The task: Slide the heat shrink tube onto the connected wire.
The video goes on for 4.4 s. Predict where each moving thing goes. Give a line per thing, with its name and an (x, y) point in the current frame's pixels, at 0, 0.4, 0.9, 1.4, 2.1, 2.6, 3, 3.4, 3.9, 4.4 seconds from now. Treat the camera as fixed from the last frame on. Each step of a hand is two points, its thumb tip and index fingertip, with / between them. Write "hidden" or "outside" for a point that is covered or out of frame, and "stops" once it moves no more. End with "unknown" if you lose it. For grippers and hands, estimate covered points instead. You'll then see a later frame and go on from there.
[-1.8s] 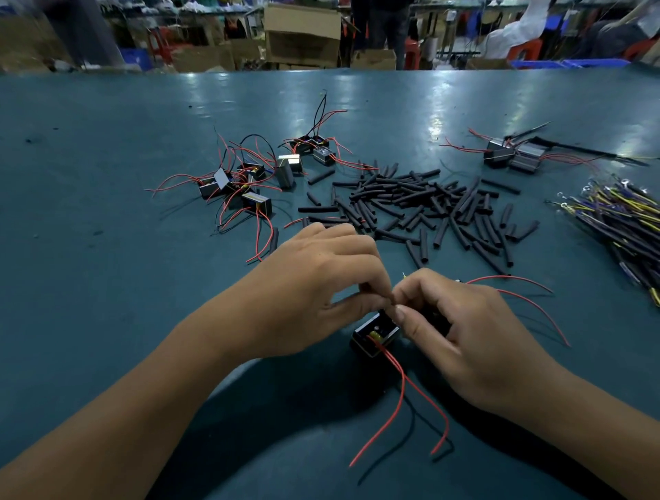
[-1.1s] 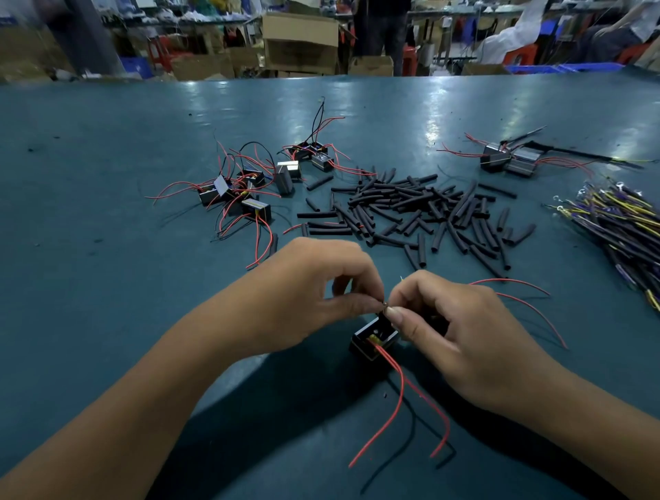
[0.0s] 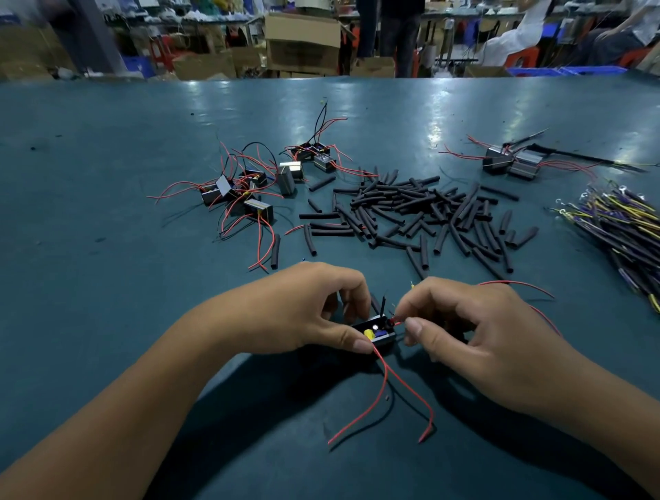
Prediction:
black heat shrink tube: hidden hidden hidden hidden (385, 284) (379, 268) (389, 274) (392, 277) (394, 275) (388, 293)
left hand: (378, 351)/(367, 322) (361, 295)/(379, 280) (407, 333)/(394, 318) (396, 322)/(393, 316) (374, 285)/(376, 283) (378, 258)/(384, 257) (390, 261)/(393, 251) (395, 264)/(400, 251) (404, 277)/(407, 258) (401, 305)/(397, 277)
right hand: (408, 324)/(402, 329) (408, 326)/(398, 325) (408, 314)/(413, 317) (411, 315)/(417, 317) (410, 323)/(414, 322) (406, 323)/(412, 325) (405, 328)/(411, 333) stops

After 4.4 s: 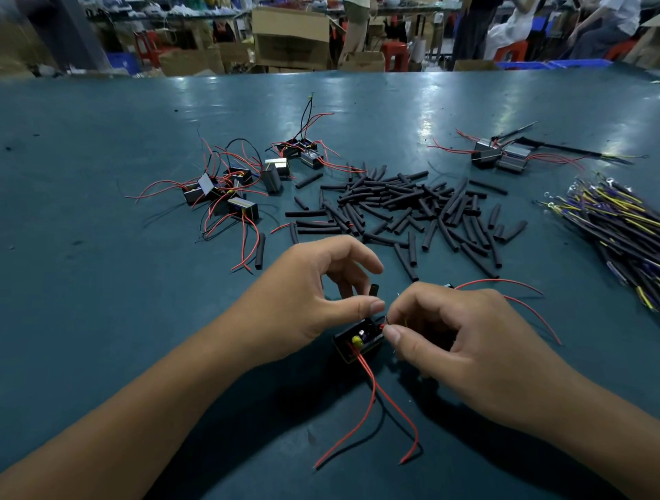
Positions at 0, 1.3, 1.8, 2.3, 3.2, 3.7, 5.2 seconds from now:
black heat shrink tube: (372, 295) (380, 316) (384, 318) (386, 318) (383, 312) (383, 309) hidden
black sleeved cable with yellow and purple wires: hidden hidden (415, 316) (415, 316) (416, 313) (418, 316) (434, 310)
left hand: (385, 307)/(381, 278) (385, 325)/(380, 323) (385, 329)/(379, 323) (390, 327)/(389, 319) (380, 316)/(380, 313) (381, 312)/(379, 312) (395, 317)/(394, 311)
right hand: (387, 333)/(394, 339) (389, 313)/(399, 323) (393, 322)/(404, 331) (391, 317)/(403, 326) (394, 319)/(405, 322) (384, 324)/(397, 302) (399, 308)/(412, 322)

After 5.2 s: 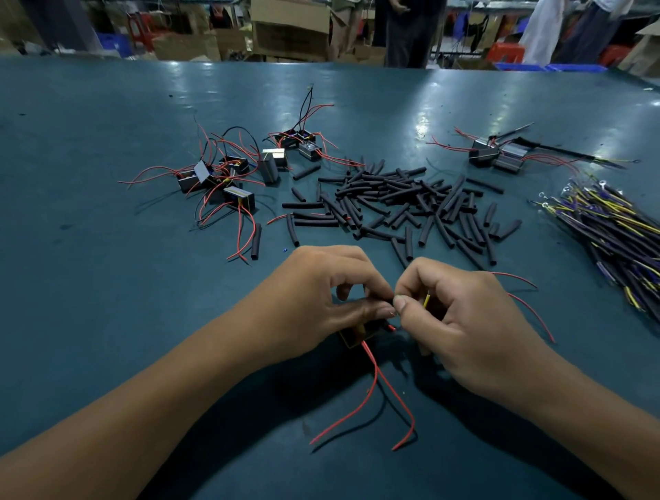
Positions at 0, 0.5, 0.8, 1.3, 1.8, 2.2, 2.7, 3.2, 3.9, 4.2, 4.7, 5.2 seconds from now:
small black electronic module with red wires: (361, 332) (360, 335) (362, 336) (361, 338) (361, 337) (361, 341) (362, 343) (364, 343) (365, 342) (368, 343) (366, 334) (362, 341)
black sleeved cable with yellow and purple wires: (429, 304) (425, 304) (421, 321) (425, 316) (448, 316) (453, 338) (429, 343) (428, 345) (427, 345) (431, 349) (433, 342) (436, 335)
left hand: (390, 310)/(389, 304) (380, 311)/(380, 307) (382, 307)/(377, 307) (381, 309)/(373, 310) (380, 306)/(374, 307) (381, 309)/(373, 310) (383, 308)/(377, 309) (381, 311)/(378, 312) (378, 313)/(373, 314) (380, 312)/(377, 313) (380, 294)/(368, 296) (380, 291)/(364, 302)
right hand: (395, 302)/(407, 316) (389, 304)/(402, 317) (386, 290)/(404, 302) (414, 293)/(423, 281) (405, 307)/(394, 302) (406, 305)/(409, 318) (392, 302)/(390, 313) (386, 305)/(385, 309) (384, 306)/(387, 311) (382, 304)/(386, 310) (375, 305)/(382, 313) (374, 311)/(379, 318)

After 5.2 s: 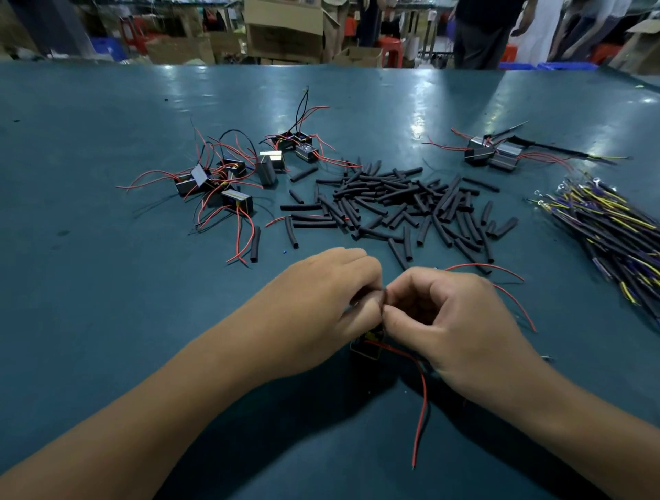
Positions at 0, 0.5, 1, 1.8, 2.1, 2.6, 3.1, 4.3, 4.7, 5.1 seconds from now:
black sleeved cable with yellow and purple wires: (441, 335) (443, 327) (445, 325) stops
left hand: (384, 291)/(367, 303) (364, 282)/(352, 303) (380, 298)/(374, 297) (378, 303)/(352, 322) (365, 308)/(376, 294) (378, 303)/(373, 301) (379, 300)/(368, 322) (383, 291)/(380, 293) (376, 301)/(369, 317) (362, 297)/(372, 286)

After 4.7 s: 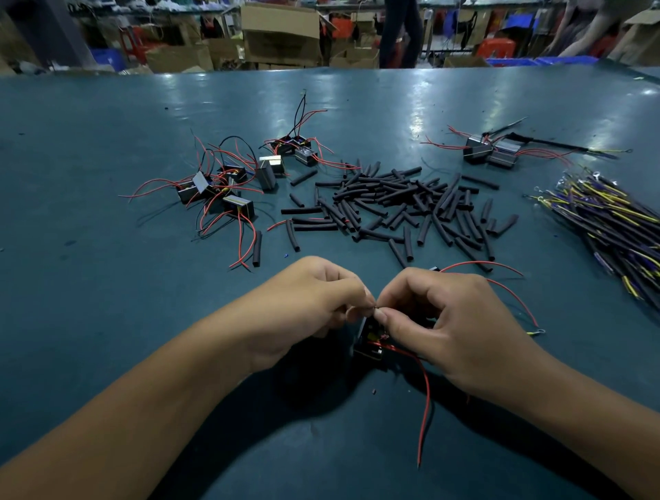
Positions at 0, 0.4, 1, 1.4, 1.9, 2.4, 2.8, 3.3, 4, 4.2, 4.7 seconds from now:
small black electronic module with red wires: (371, 338) (370, 337) (369, 337) (369, 337) (371, 339) (368, 339) (368, 336) (370, 336) (375, 321) (381, 319) (369, 325)
black sleeved cable with yellow and purple wires: (445, 326) (446, 325) (446, 325) (445, 326) (447, 326) (446, 327) (445, 325) (442, 323) (440, 313) (439, 310) (437, 302)
left hand: (373, 304)/(367, 320) (360, 301)/(369, 290) (370, 297)/(368, 299) (373, 302)/(370, 304) (380, 310)/(368, 311) (372, 295)/(372, 293) (378, 292)/(369, 294) (291, 181)/(270, 240) (388, 295)/(381, 291) (397, 294)/(396, 291) (385, 290)/(382, 292)
right hand: (375, 312)/(381, 318) (378, 312)/(384, 318) (378, 313)/(384, 319) (378, 313)/(382, 318) (376, 312)/(384, 318) (381, 314)/(383, 319) (377, 312)/(382, 318) (377, 310)/(386, 317) (394, 285)/(394, 290) (398, 282)/(396, 286) (401, 281)/(390, 284)

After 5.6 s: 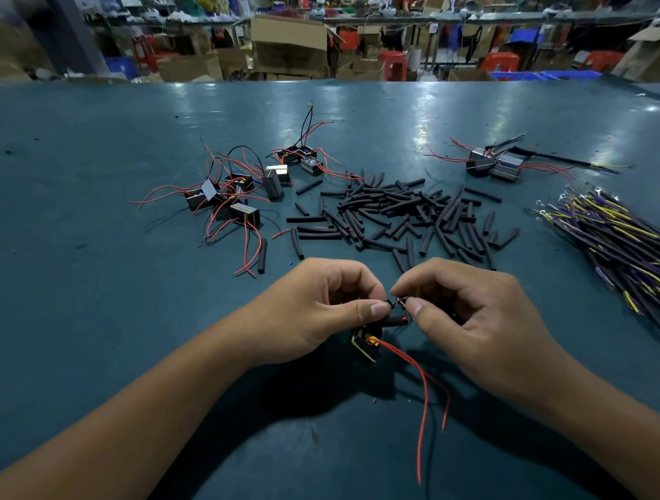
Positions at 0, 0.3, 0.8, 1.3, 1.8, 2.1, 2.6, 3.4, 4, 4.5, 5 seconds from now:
small black electronic module with red wires: (367, 340) (366, 341) (365, 344) (366, 346) (366, 346) (362, 343) (359, 342) (357, 351) (353, 346) (349, 350) (345, 352)
black sleeved cable with yellow and purple wires: (449, 310) (446, 310) (447, 313) (444, 312) (443, 309) (441, 310) (439, 313) (434, 312) (433, 311) (430, 312) (426, 316)
left hand: (383, 308)/(379, 311) (386, 309)/(379, 311) (388, 316)/(381, 317) (385, 319)/(389, 316) (394, 321)/(393, 313) (393, 314)/(395, 314) (386, 312)/(389, 312) (378, 318)/(390, 310) (386, 313)/(391, 313) (393, 308)/(388, 322) (387, 315)/(380, 324)
right hand: (409, 305)/(396, 299) (406, 312)/(407, 316) (401, 315)/(406, 326) (398, 316)/(407, 322) (399, 305)/(410, 315) (397, 307)/(407, 315) (407, 315)/(406, 291) (401, 311)/(401, 289) (400, 309)/(402, 295) (397, 311)/(399, 294) (393, 317)/(395, 297)

